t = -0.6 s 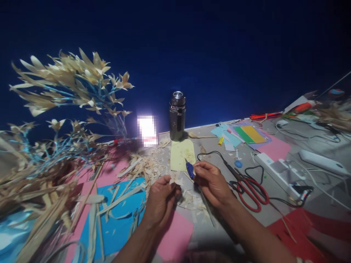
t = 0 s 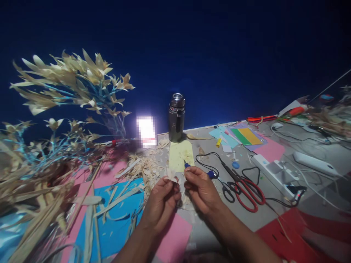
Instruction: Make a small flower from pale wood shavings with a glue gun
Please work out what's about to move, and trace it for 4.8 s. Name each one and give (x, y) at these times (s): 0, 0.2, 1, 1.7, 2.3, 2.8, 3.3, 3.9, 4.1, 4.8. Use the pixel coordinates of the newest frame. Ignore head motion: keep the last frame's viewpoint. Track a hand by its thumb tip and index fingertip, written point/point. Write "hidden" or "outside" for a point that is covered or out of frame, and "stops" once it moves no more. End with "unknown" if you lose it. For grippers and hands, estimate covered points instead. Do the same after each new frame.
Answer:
small wood-shaving flower: (173, 179) (170, 178) (172, 182) (174, 182) (177, 181) (177, 181) (177, 182) (176, 185) (176, 183) (178, 188)
left hand: (175, 181)/(169, 184) (173, 181)/(167, 183) (173, 181)/(168, 184) (174, 182)/(170, 182) (178, 183)/(178, 186) (181, 185)/(179, 187) (179, 184)/(179, 186) (177, 184)/(175, 187) (176, 185)/(174, 193) (179, 188)/(177, 193)
right hand: (185, 174)/(187, 172) (181, 177)/(181, 177) (186, 171)/(187, 174) (188, 175)/(191, 174) (181, 177)/(181, 178) (182, 178)/(180, 179) (182, 179)/(180, 182) (181, 181)/(179, 182) (182, 183)/(182, 182) (183, 192)/(182, 192)

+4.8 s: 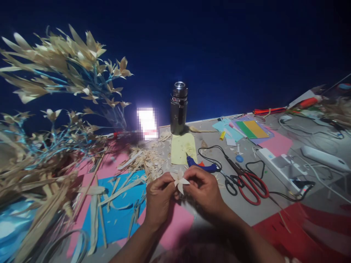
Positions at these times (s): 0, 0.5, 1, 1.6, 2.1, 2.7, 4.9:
left hand: (180, 181)/(179, 186) (176, 184)/(177, 189) (177, 182)/(177, 186) (177, 182)/(178, 185) (174, 178)/(174, 183) (177, 178)/(173, 180) unknown
right hand: (185, 184)/(184, 185) (184, 185)/(184, 184) (180, 182)/(184, 182) (181, 184)/(185, 182) (179, 183)/(181, 183) (182, 179)/(181, 185) (198, 179)/(195, 180)

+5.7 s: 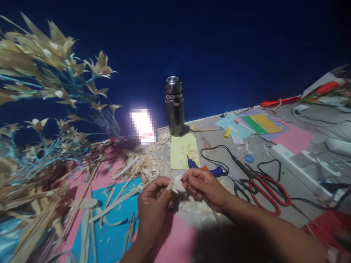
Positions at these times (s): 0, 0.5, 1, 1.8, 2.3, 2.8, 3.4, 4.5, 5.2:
small wood-shaving flower: (176, 185) (186, 190) (183, 190) (186, 191) (187, 197) (185, 197) (187, 197) stops
left hand: (175, 189)/(170, 186) (186, 193)/(180, 193) (186, 193)/(179, 195) (187, 195)/(180, 197) (190, 200)/(182, 201) (188, 200)/(180, 200) (190, 200)/(182, 201) (192, 204)/(184, 205) (191, 201)/(186, 205)
right hand: (188, 181)/(183, 183) (189, 189)/(186, 186) (188, 187)/(187, 187) (190, 183)/(190, 182) (188, 191)/(189, 197) (187, 192)/(186, 198) (189, 193)/(187, 194) (196, 186)/(192, 187) (190, 198)/(189, 189)

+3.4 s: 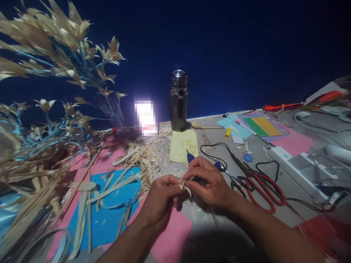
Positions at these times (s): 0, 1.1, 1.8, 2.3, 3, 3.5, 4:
right hand: (186, 181)/(184, 181) (193, 174)/(189, 175) (187, 185)/(186, 178) (191, 187)/(185, 180) (192, 183)/(186, 178) (191, 180)/(189, 179) (189, 177)/(189, 184)

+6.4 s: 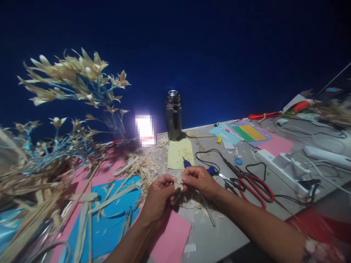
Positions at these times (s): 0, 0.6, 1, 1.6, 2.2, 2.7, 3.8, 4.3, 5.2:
small wood-shaving flower: (178, 183) (180, 179) (182, 179) (174, 177) (180, 179) (179, 178) (180, 179) (175, 179) (174, 177)
left hand: (181, 187)/(175, 184) (178, 182)/(179, 180) (180, 183)/(177, 186) (175, 178)/(172, 182) (181, 183)/(175, 187) (182, 183)/(179, 186) (182, 185)/(177, 186) (176, 180)/(175, 182) (178, 177)/(172, 184)
right hand: (181, 178)/(185, 185) (183, 174)/(187, 181) (187, 169)/(186, 180) (183, 178)/(183, 180) (186, 181)/(183, 186) (185, 181)/(185, 186) (187, 182)/(186, 185) (189, 173)/(186, 175) (188, 175)/(187, 179)

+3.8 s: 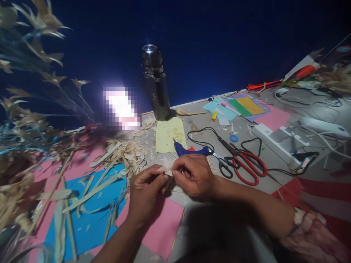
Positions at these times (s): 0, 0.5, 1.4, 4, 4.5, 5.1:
small wood-shaving flower: (167, 169) (162, 168) (160, 168) hidden (125, 155) (130, 161)
left hand: (171, 176)/(165, 177) (163, 170)/(163, 172) (164, 169)/(159, 175) unknown
right hand: (176, 173)/(175, 177) (178, 162)/(175, 164) (178, 163)/(177, 167) (163, 182)/(168, 188) (170, 192)/(167, 198) (174, 182)/(177, 188)

